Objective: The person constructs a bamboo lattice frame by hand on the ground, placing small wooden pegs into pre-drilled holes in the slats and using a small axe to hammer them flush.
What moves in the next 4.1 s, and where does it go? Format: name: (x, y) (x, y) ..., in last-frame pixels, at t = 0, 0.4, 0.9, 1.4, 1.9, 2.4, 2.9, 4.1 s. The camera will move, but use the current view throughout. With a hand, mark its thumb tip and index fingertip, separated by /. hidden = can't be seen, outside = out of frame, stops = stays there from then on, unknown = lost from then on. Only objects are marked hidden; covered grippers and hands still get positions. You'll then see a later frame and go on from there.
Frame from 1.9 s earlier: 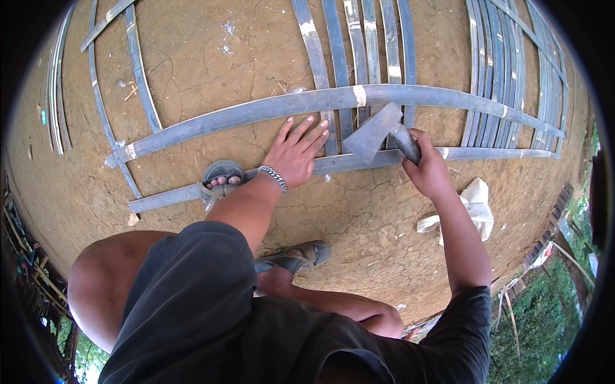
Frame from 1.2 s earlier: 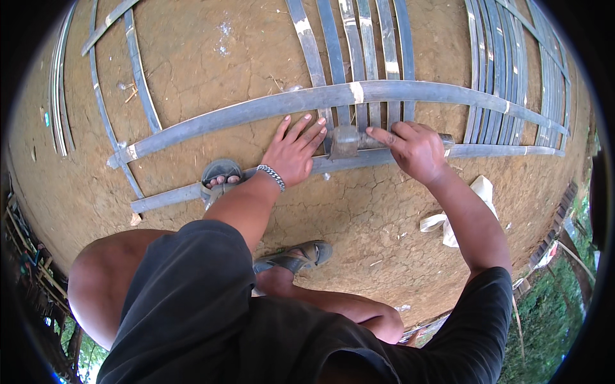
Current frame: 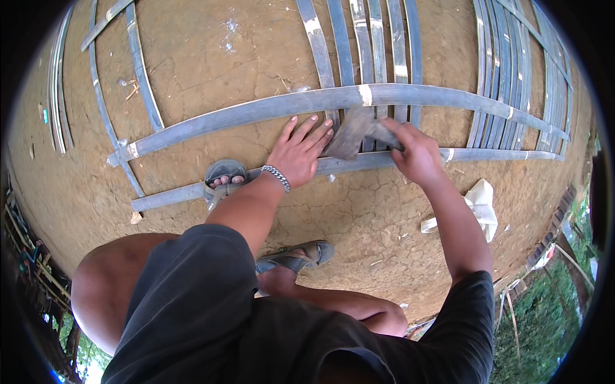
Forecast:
small axe: (365, 132) (377, 143) (370, 126) (364, 133) (360, 143) (363, 129) (368, 124) (376, 172)
right hand: (399, 151)/(387, 122) (391, 174)/(388, 154) (379, 153)/(379, 137) (377, 159)/(375, 144) (375, 163)/(373, 145) (373, 164)/(370, 146) (378, 155)/(376, 137) (382, 192)/(382, 170)

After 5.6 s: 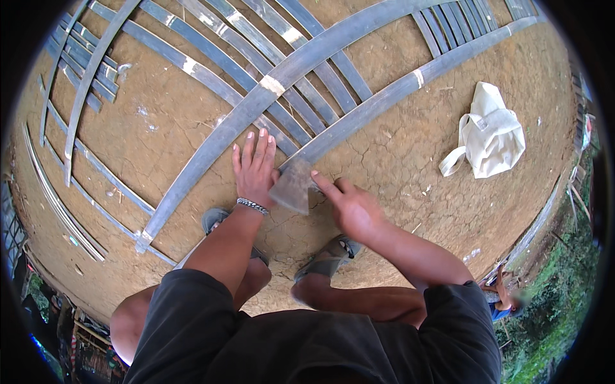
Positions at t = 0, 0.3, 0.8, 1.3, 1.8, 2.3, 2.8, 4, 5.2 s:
small axe: (300, 186) (288, 229) (277, 213) (273, 226) (277, 234) (296, 188) (297, 208) (391, 199) (400, 218)
left hand: (269, 169)/(269, 137) (270, 169)/(270, 137) (272, 167)/(269, 136) (269, 170)/(269, 139) (271, 167)/(268, 136) (268, 169)/(268, 138) (267, 170)/(268, 137) (266, 166)/(265, 133) (126, 67)/(114, 60)
right hand: (335, 212)/(307, 184) (327, 225)/(300, 201) (318, 222)/(289, 192) (325, 235)/(291, 206) (320, 232)/(289, 204) (331, 213)/(304, 183) (330, 217)/(306, 190) (409, 211)/(406, 187) (408, 113)/(427, 108)

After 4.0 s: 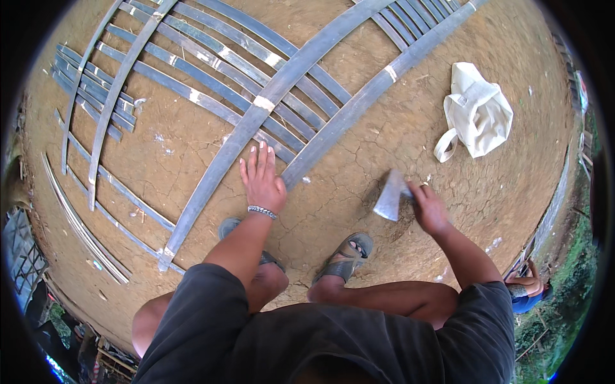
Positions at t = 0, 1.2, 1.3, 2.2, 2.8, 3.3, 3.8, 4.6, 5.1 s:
small axe: (394, 194) (401, 209) stops
blue-gray bamboo slat: (98, 73) (98, 73) (98, 73) (98, 73) (98, 73) (99, 73) (129, 85) (184, 113) (190, 110)
left hand: (274, 177)/(270, 147) (143, 100)/(132, 94) (145, 100)/(135, 89) (142, 104)/(129, 102) (136, 107)/(127, 102) (134, 89)/(130, 98) (193, 120)/(190, 133) (225, 133)/(205, 135) (226, 125)/(204, 130)
right hand: (416, 205)/(408, 182) (396, 111)/(414, 103) (394, 110)/(411, 103) (389, 114)/(412, 107) (389, 114)/(413, 106) (389, 114)/(413, 107) (388, 113)/(413, 106) (386, 108)/(412, 102) (386, 107)/(412, 101)

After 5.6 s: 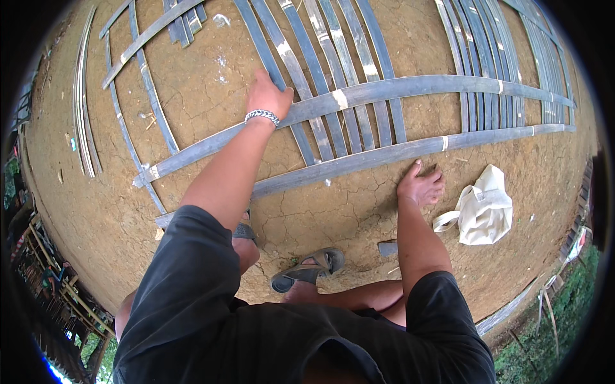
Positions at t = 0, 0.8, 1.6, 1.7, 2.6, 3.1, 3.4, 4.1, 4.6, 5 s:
blue-gray bamboo slat: (266, 58) (270, 58) (258, 46) (263, 45) (271, 61) (269, 59) (270, 59) (269, 55) stops
left hand: (288, 89)/(264, 79) (290, 92)/(268, 83) (295, 94)/(273, 84) (296, 94)/(275, 84) (293, 95)/(272, 84) stops

